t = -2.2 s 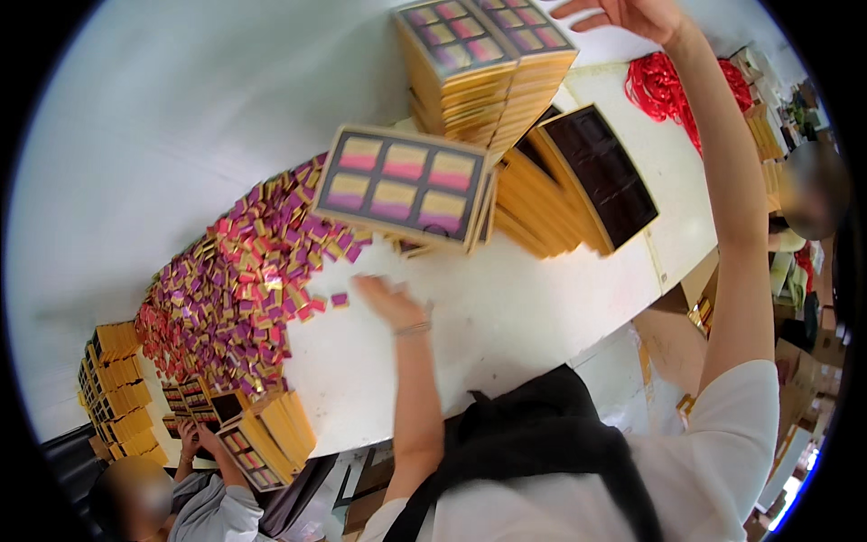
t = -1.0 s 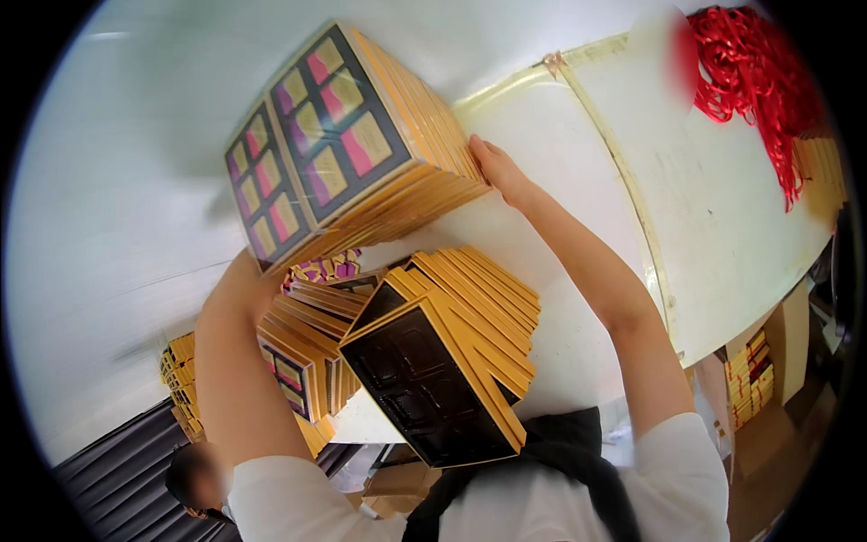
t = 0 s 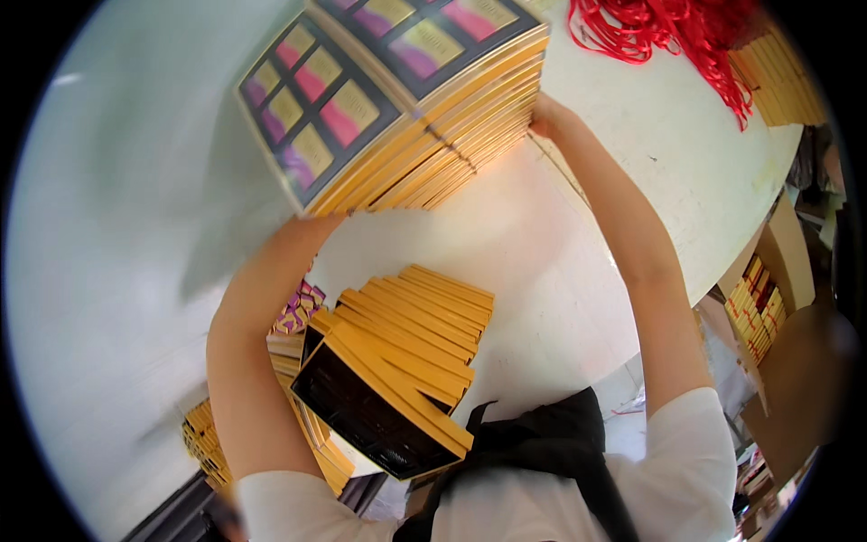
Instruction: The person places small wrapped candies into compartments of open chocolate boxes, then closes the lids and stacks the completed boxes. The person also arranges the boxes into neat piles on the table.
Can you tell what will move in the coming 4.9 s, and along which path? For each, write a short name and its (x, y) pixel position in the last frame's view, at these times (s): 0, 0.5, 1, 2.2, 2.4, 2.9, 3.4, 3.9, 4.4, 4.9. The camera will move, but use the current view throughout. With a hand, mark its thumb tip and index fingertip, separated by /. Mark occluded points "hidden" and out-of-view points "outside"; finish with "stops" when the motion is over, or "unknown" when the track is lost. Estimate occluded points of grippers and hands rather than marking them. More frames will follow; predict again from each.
double stack of filled chocolate boxes: (400, 102) (384, 87) stops
tall stack of filled chocolate boxes: (305, 406) (305, 406) (314, 336) (356, 133) (347, 146) (300, 177) (327, 142) (327, 147) (318, 154) (320, 157)
left hand: (282, 243)/(279, 241) (109, 398)/(107, 363) (332, 347)/(336, 323) (336, 199)/(361, 181) (333, 188)/(360, 169) (232, 255)/(265, 202) (295, 224)/(331, 204) (323, 192)/(350, 171) (343, 209)/(366, 195) (339, 197)/(356, 184)
right hand: (494, 81)/(482, 90) (600, 200)/(592, 198) (553, 223)/(546, 227) (570, 95)/(550, 79) (539, 72)/(517, 54) (500, 156)/(494, 158) (446, 230)/(426, 227) (430, 220)/(415, 229) (437, 230)/(425, 235) (408, 235)/(403, 244)

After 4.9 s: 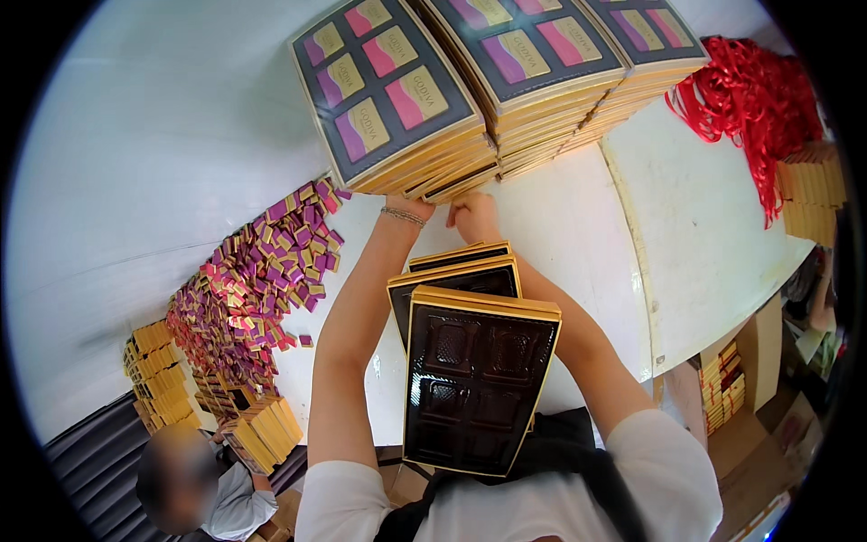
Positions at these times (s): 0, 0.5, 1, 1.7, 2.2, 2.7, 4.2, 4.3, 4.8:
double stack of filled chocolate boxes: (562, 70) (562, 70) (562, 70) (568, 40) (552, 42) (598, 56) stops
tall stack of filled chocolate boxes: (393, 98) (415, 93) (415, 82) (405, 80) (410, 112) (402, 115) stops
short stack of filled chocolate boxes: (264, 434) (264, 434) (264, 434) (264, 434) (264, 434) (264, 434) (401, 210) (356, 167) (405, 129)
left hand: (396, 145)/(419, 138) (412, 145)/(436, 139) (404, 134)/(430, 129) (339, 43)/(377, 36) (421, 81)/(407, 23) (353, 391)/(348, 375) (372, 232)/(388, 221) (365, 196)/(385, 184) (337, 148)/(373, 128)
right hand: (456, 208)/(447, 216) (460, 200)/(445, 209) (524, 180)/(511, 184) (664, 2)/(625, 2) (576, 18)/outside unknown

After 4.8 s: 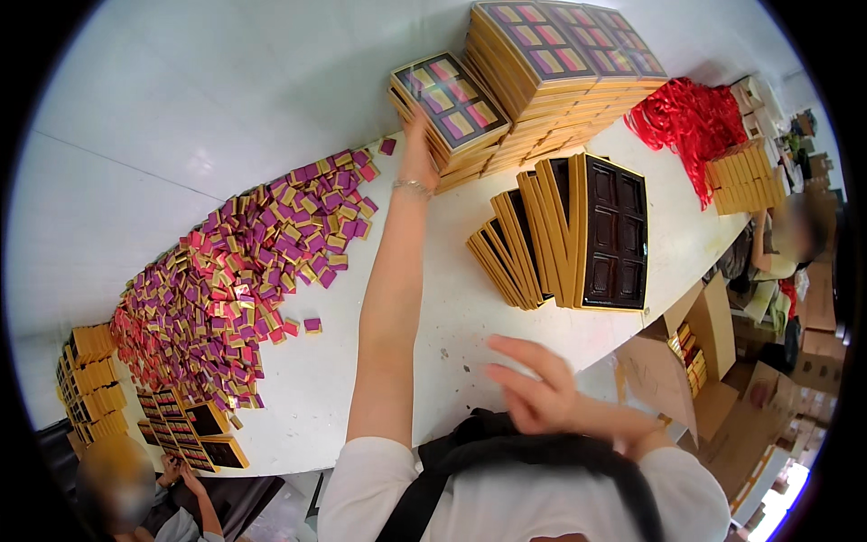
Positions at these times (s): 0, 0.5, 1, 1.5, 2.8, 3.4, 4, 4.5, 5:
short stack of filled chocolate boxes: (447, 115) (428, 109) (454, 132) stops
stack of empty gold box trays: (569, 233) (569, 233) (573, 229) (563, 237) (510, 261) stops
gold box with brown tray: hidden hidden hidden hidden hidden hidden (333, 388) (294, 390) (284, 359)
gold box with brown tray: hidden hidden hidden hidden (422, 382) (356, 425) (377, 437) (372, 415) (369, 470)
left hand: (412, 107)/(426, 107) (383, 145)/(403, 147) (487, 227)/(471, 212) (550, 242)/(507, 214) (398, 360)/(395, 333) (341, 414)/(346, 384) (374, 432)/(367, 405) (322, 378)/(297, 357) (315, 393)/(295, 373)
right hand: (514, 375)/(488, 363) (663, 331)/(689, 292) (666, 210)/(616, 194) (633, 201)/(583, 200) (440, 378)/(430, 363) (364, 430)/(362, 407) (385, 439)/(381, 427) (377, 419)/(380, 402) (380, 470)/(379, 452)

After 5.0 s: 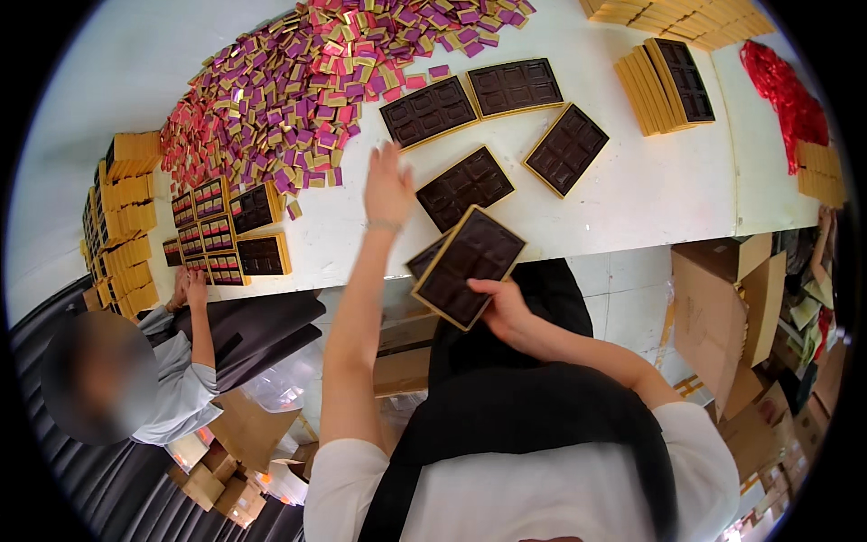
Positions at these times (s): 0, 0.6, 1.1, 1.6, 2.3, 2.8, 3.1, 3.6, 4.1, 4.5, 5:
gold box with brown tray: (515, 85) (515, 85) (514, 70) (478, 76) stops
gold box with brown tray: (566, 149) (566, 149) (566, 149) (520, 120) stops
gold box with brown tray: (427, 260) (474, 192) (462, 209) stops
gold box with brown tray: (469, 267) (530, 253) (612, 199) (538, 176) stops
gold box with brown tray: hidden hidden hidden hidden hidden (602, 115) (585, 86) stops
gold box with brown tray: hidden hidden hidden hidden hidden hidden (660, 79) (607, 138) (607, 130) stops
gold box with brown tray: hidden hidden hidden hidden hidden hidden hidden hidden (654, 76) (616, 214) (630, 178)
left hand: (421, 169)/(405, 140) (475, 213)/(472, 174) (542, 154)/(548, 107) (511, 162)/(510, 117) (498, 172)/(496, 128) (496, 170)/(493, 127) (496, 169)/(496, 124) (497, 166)/(497, 123) (501, 161)/(499, 119) (504, 162)/(502, 120) (509, 168)/(506, 131)
right hand: (475, 279)/(474, 260) (529, 255)/(525, 241) (613, 201)/(609, 192) (641, 132)/(663, 107) (583, 82)/(577, 29) (615, 140)/(582, 104) (627, 101)/(651, 62) (614, 179)/(588, 138) (640, 108)/(669, 73) (638, 239)/(601, 207) (629, 99)/(655, 73)

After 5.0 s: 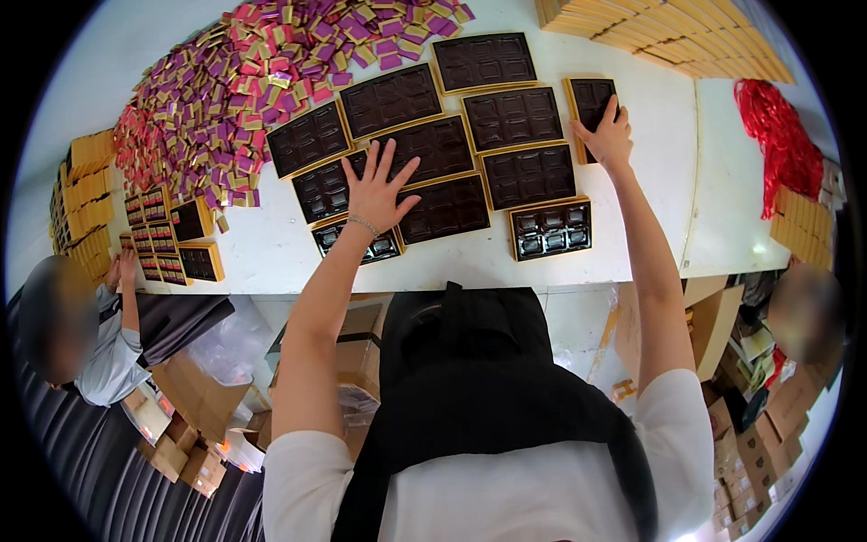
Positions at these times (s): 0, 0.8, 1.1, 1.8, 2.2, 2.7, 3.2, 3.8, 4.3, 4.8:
gold box with brown tray: (593, 117) (464, 265) stops
pink and gold wrapped candy: hidden hidden hidden (247, 94) (279, 147) stops
pink and gold wrapped candy: hidden hidden hidden (270, 55) (326, 102) (313, 118) (309, 125) (305, 134) stops
pink and gold wrapped candy: hidden hidden hidden hidden hidden hidden hidden (260, 87) (322, 120) (326, 124)
pink and gold wrapped candy: hidden hidden hidden hidden hidden hidden hidden (263, 99) (289, 170) (296, 177)
left hand: (418, 197)/(418, 159) (425, 201)/(421, 162) (272, 118)/(270, 113) (256, 91)/(247, 89) (288, 149)/(276, 141) (310, 163)/(294, 137) (271, 115)/(261, 102) (277, 99)/(269, 97) (295, 176)/(287, 167) (327, 212)/(329, 194)
right hand: (575, 126)/(615, 99) (462, 221)/(443, 193) (317, 98)/(311, 94) (275, 55)/(274, 47) (331, 133)/(327, 125) (320, 164)/(307, 133) (310, 179)/(305, 138) (271, 93)/(264, 87) (338, 127)/(331, 115) (343, 156)/(332, 126)

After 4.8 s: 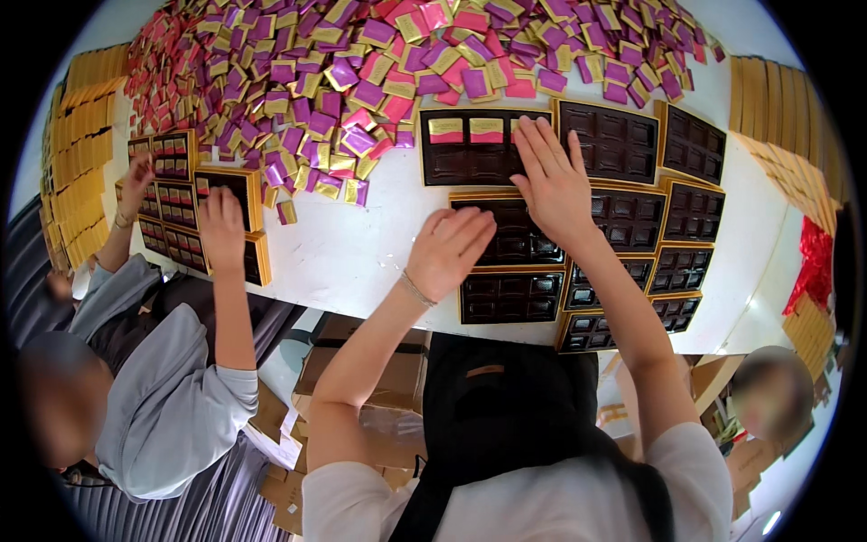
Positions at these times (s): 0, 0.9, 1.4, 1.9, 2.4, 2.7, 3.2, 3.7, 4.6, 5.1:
pink and gold wrapped candy: (453, 187) (471, 214) stops
pink and gold wrapped candy: hidden (422, 133) (570, 160) (540, 216) (535, 216) (539, 216) (546, 217) stops
pink and gold wrapped candy: hidden hidden (448, 194) (507, 213) stops
pink and gold wrapped candy: hidden hidden hidden hidden hidden hidden (452, 66) (621, 94) (611, 130) (609, 128)
pink and gold wrapped candy: hidden hidden hidden hidden hidden hidden hidden (455, 77) (574, 126) (580, 126)
left hand: (478, 246)/(494, 226) (393, 196)/(371, 173) (446, 192)/(440, 182) (510, 249)/(515, 207) (520, 263)/(516, 210) (523, 270)/(515, 212) (416, 97)/(390, 75) (464, 82)/(465, 66) (584, 169)/(584, 122) (579, 182)/(581, 119)
right hand: (517, 177)/(519, 133) (421, 142)/(415, 125) (569, 163)/(568, 148) (549, 238)/(544, 215) (526, 259)/(538, 216) (520, 175)/(524, 155) (464, 73)/(464, 58) (622, 107)/(610, 96) (616, 147)/(619, 118) (600, 159)/(608, 127)

